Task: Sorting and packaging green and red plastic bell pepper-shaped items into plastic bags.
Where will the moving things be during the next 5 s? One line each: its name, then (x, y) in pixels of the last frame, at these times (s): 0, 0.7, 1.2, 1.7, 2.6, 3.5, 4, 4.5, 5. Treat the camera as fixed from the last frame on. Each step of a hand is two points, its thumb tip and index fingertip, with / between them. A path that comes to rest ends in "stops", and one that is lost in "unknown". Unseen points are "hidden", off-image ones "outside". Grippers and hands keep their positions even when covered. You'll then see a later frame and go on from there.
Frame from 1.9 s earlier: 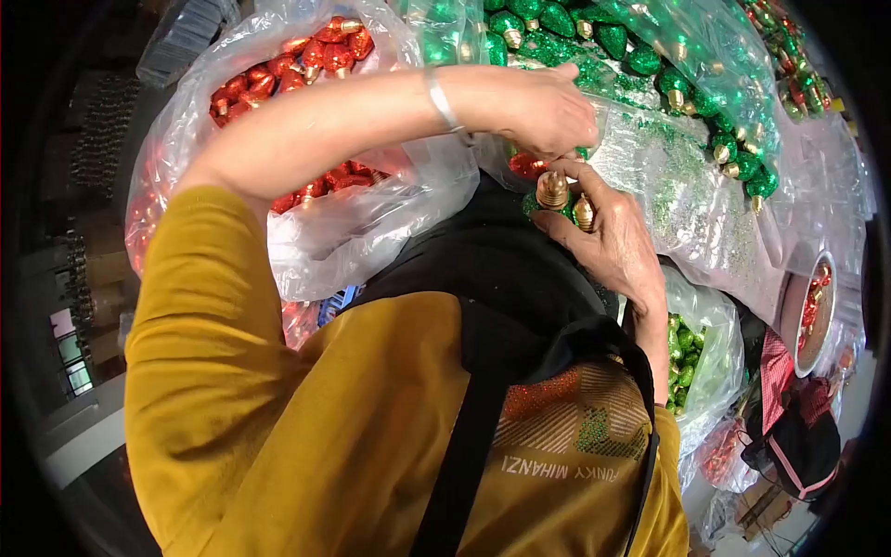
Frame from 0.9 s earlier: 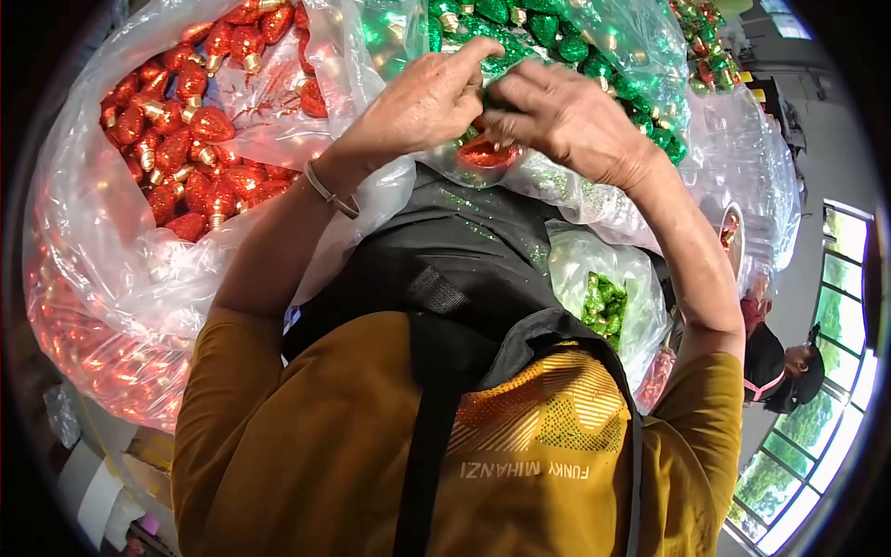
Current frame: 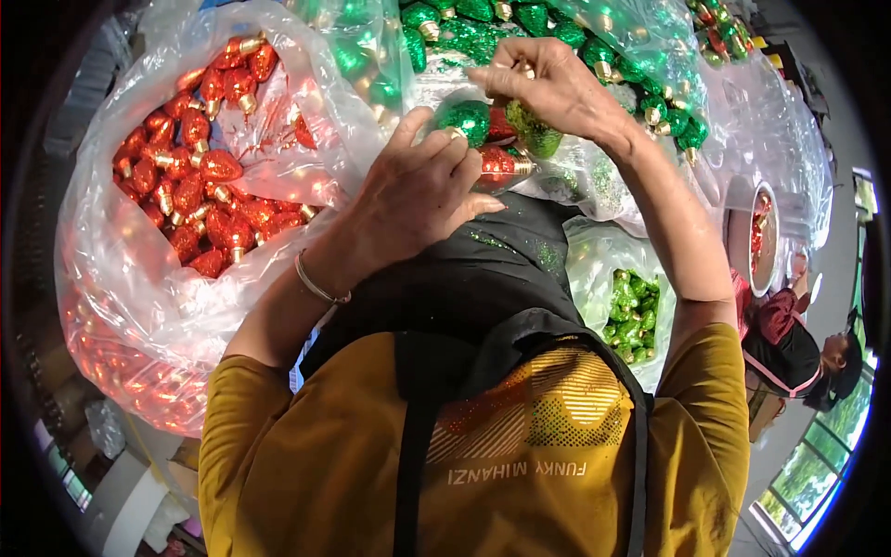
clear plastic tube container: (494, 160) (493, 157) (493, 150) (488, 151) (478, 130) (460, 122) stops
red glitter bulb ornament: (498, 166) (498, 167) (495, 160) (488, 151) (482, 136) (456, 133) stops
dark green glitter bulb ornament: (464, 123) (476, 117) (474, 109) (479, 96) hidden (437, 101) stops
lime glitter bulb ornament: (533, 125) (517, 137) (513, 133) (511, 125) (506, 109) (490, 101) stops
lime glitter bulb ornament: hidden hidden hidden hidden (606, 278) hidden hidden hidden (635, 130)
dark green glitter bulb ornament: hidden hidden hidden hidden hidden (555, 56) (571, 115) (573, 112) (630, 77)
red glitter bulb ornament: hidden hidden hidden hidden hidden hidden (207, 220) (470, 69) (463, 61)
left hand: (488, 201)/(468, 167) (501, 195)/(470, 166) (492, 182)/(477, 145) (470, 137)/(488, 102) (473, 120)/(522, 83) (233, 210)/(218, 198) (201, 227)/(197, 201) (463, 89)/(462, 43) (458, 59)/(463, 32)
right hand: (472, 87)/(492, 97) (521, 100)/(537, 94) (520, 126)/(518, 111) (507, 123)/(492, 105) (597, 274)/(612, 278) (570, 50)/(568, 41) (566, 122)/(581, 97) (566, 120)/(585, 95) (650, 81)/(651, 69)

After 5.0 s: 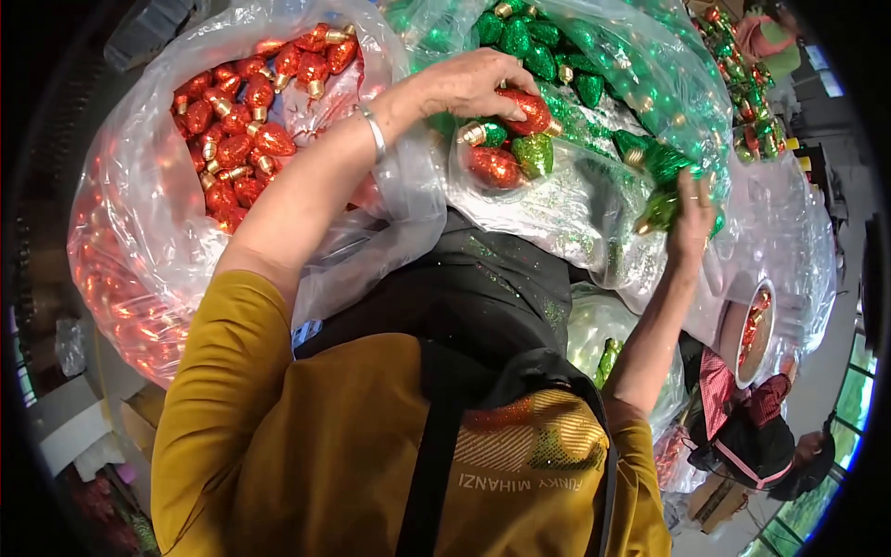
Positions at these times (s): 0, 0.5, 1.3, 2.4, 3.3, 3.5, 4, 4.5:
clear plastic tube container: (501, 157) (501, 157) (507, 166) (507, 174) (516, 171) (528, 174) (775, 161) (767, 153)
red glitter bulb ornament: (494, 166) (494, 166) (500, 177) (493, 191) (503, 189) (598, 172) (759, 163) hidden
dark green glitter bulb ornament: (486, 134) (486, 134) (489, 145) (485, 158) hidden hidden hidden hidden
lime glitter bulb ornament: (659, 212) (619, 165) hidden (539, 155) (518, 173) (522, 175) (780, 153) hidden
dark green glitter bulb ornament: (665, 163) (573, 132) (548, 157) hidden hidden (567, 153) (803, 179) hidden
red glitter bulb ornament: (526, 113) (523, 116) (522, 116) (510, 130) (546, 123) (535, 127) (789, 132) hidden
left hand: (523, 110)/(533, 86) (521, 122)/(525, 92) (517, 121)/(527, 94) (518, 114)/(525, 104) (524, 144)/(546, 130) (523, 154)/(545, 132) (369, 67)/(378, 54) (271, 143)/(248, 124)
right hand: (682, 169)/(685, 159) (593, 109)/(606, 99) (542, 137)/(580, 125) (519, 87)/(528, 91) (525, 181)/(547, 168) (526, 214)/(543, 200) (784, 192)/(789, 190) (754, 159)/(768, 160)

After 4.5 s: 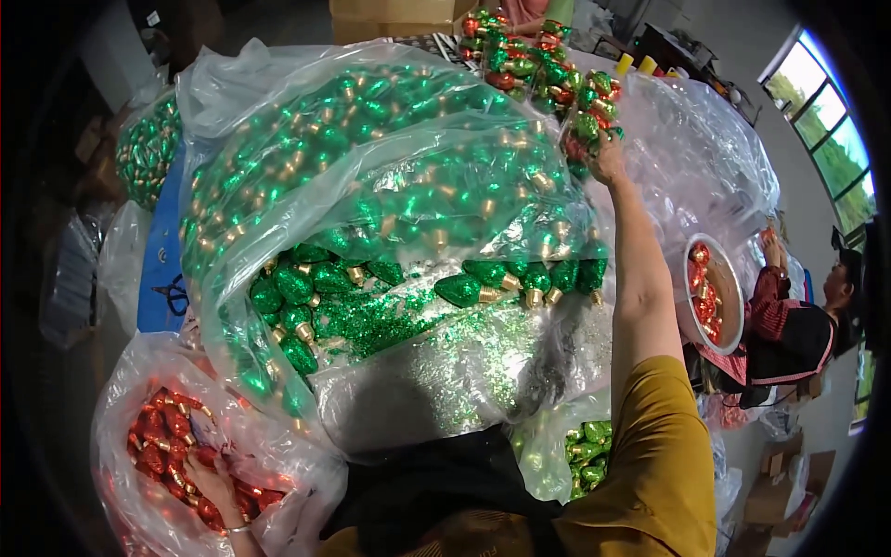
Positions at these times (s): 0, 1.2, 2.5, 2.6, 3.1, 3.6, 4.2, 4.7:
clear plastic tube container: hidden (353, 446) (369, 445) (369, 445) (377, 434) (373, 469) (379, 464) (375, 455)
red glitter bulb ornament: (203, 458) (250, 369) (362, 465) (362, 465) (346, 435) (344, 462) (351, 456) (345, 448)
dark green glitter bulb ornament: hidden hidden (376, 422) (390, 429) (393, 421) (395, 445) (414, 428) hidden
lime glitter bulb ornament: hidden hidden (365, 382) (364, 404) (369, 434) (375, 461) (384, 430) (376, 425)
left hand: (213, 455)/(189, 449) (298, 352)/(302, 345) (366, 416)/(360, 390) (355, 435)/(347, 410) (359, 455)/(357, 448) (345, 476)/(346, 465) (343, 462)/(344, 457) (343, 458)/(346, 451)
right hand: (584, 142)/(598, 128) (414, 424)/(400, 415) (391, 389)/(384, 352) (382, 410)/(375, 380) (404, 420)/(408, 405) (378, 444)/(387, 422) (399, 439)/(396, 418) (388, 430)/(370, 406)

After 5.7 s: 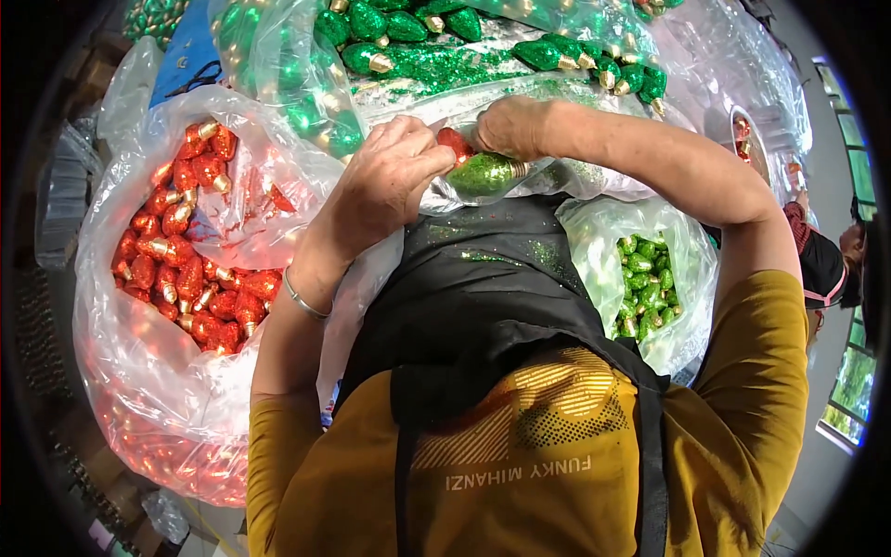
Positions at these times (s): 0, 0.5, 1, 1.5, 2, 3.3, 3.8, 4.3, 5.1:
clear plastic tube container: (479, 167) (476, 172) (476, 177) (482, 175) (491, 166) (442, 120) (466, 126) (466, 126) (446, 145)
red glitter bulb ornament: (452, 145) (454, 153) (453, 166) (458, 163) (467, 153) (434, 87) (435, 125) stops
dark green glitter bulb ornament: hidden (478, 132) (471, 140) hidden hidden hidden (492, 120) (492, 120) (469, 141)
lime glitter bulb ornament: (484, 174) (480, 180) (479, 186) (483, 177) (500, 174) hidden (426, 158) stops
left hand: (435, 168)/(440, 166) (426, 167)/(432, 157) (428, 168)/(436, 158) (428, 164)/(438, 152) (438, 161)/(443, 149) (416, 118)/(425, 102) (388, 132)/(404, 121) (420, 127)/(447, 113) (464, 145)/(484, 125)
right hand: (510, 149)/(503, 147) (509, 134)/(491, 105) (501, 144)/(490, 122) (494, 139)/(480, 133) (497, 174)/(470, 156) (443, 119)/(427, 110) (676, 186)/(667, 192) (606, 287)/(611, 280) (555, 101)/(567, 98)

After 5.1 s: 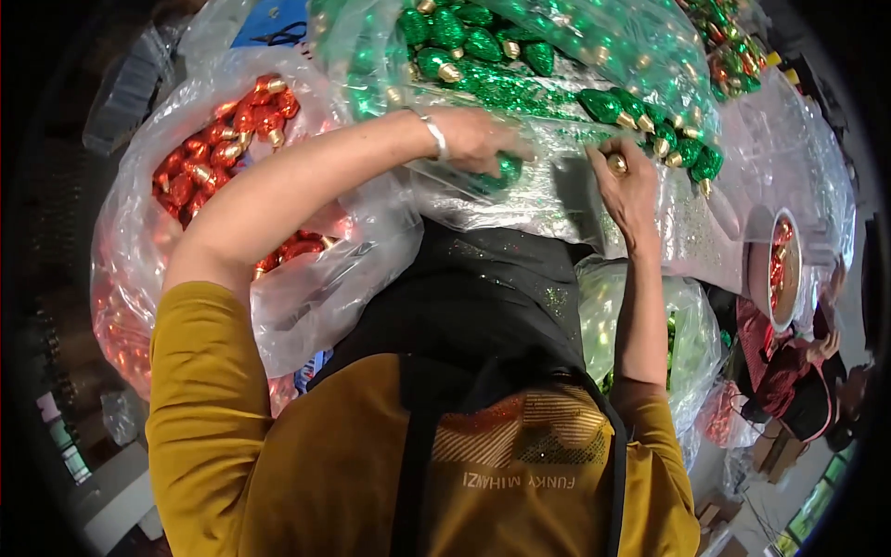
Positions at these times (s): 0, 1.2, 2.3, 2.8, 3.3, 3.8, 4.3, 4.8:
clear plastic tube container: (480, 167) (471, 177) (471, 177) (471, 177) (471, 177) (471, 177) (471, 177) (475, 198)
dark green glitter bulb ornament: (503, 170) (500, 175) (500, 175) (500, 175) (500, 175) (499, 185) (497, 198) (495, 212)
lime glitter bulb ornament: (615, 163) hidden hidden (581, 198) (565, 212) (545, 203) (560, 199) hidden
dark green glitter bulb ornament: (601, 106) (596, 98) (591, 162) (572, 103) (549, 123) (544, 110) (541, 101) (482, 159)
red glitter bulb ornament: hidden hidden (339, 145) (363, 81) (493, 154) (481, 197) (489, 204) (468, 185)
left hand: (497, 172)/(523, 158) (471, 159)/(475, 154) (358, 156)/(345, 140) (377, 119)/(345, 37) (504, 169)/(507, 148) (490, 203)/(490, 181) (467, 210)/(481, 200) (446, 195)/(476, 190)
right hand: (595, 153)/(609, 153) (598, 113)/(612, 88) (591, 178)/(613, 153) (554, 153)/(577, 111) (537, 168)/(562, 121) (524, 154)/(555, 120) (534, 146)/(558, 118) (524, 174)/(523, 142)

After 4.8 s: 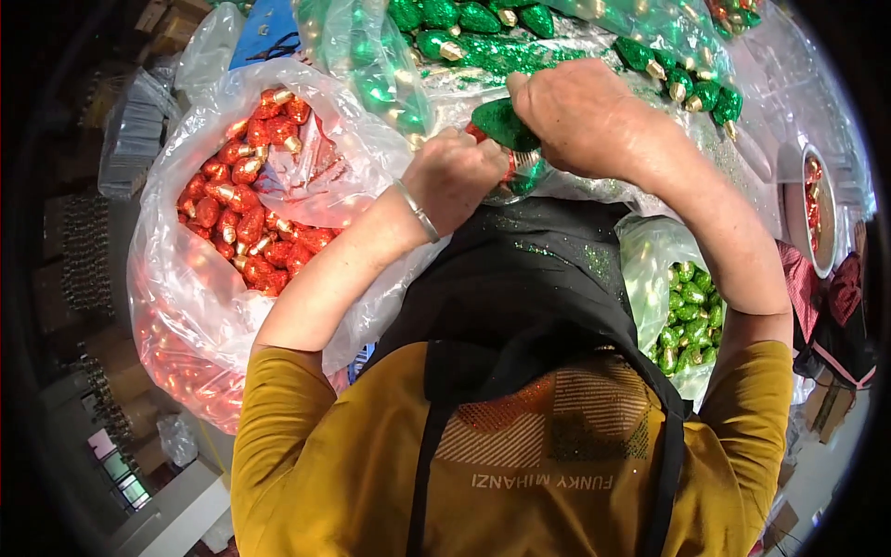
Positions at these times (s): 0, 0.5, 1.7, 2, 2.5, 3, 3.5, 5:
clear plastic tube container: (504, 164) (487, 147) (496, 142) (500, 148) (505, 153) (466, 141) (475, 146) (504, 147)
lime glitter bulb ornament: hidden hidden (546, 136) (522, 116) (499, 115) (477, 116) (484, 129) (529, 133)
dark green glitter bulb ornament: (504, 124) (500, 116) (477, 121) (471, 121) (464, 117) (452, 118) (440, 119) (474, 137)
red glitter bulb ornament: (494, 153) hidden (515, 123) (516, 136) (517, 157) (456, 154) (455, 159) (506, 169)
left hand: (474, 166)/(504, 157) (496, 175)/(505, 159) (493, 179)/(497, 167) (485, 177)/(493, 165) (499, 177)/(502, 154) (479, 152)/(503, 95) (482, 158)/(520, 102) (269, 247)/(267, 234)
right hand: (548, 133)/(542, 101) (512, 132)/(510, 109) (437, 96)/(470, 81) (495, 111)/(494, 92) (498, 123)/(493, 108) (697, 260)/(696, 263) (652, 336)/(667, 326) (462, 35)/(482, 15)

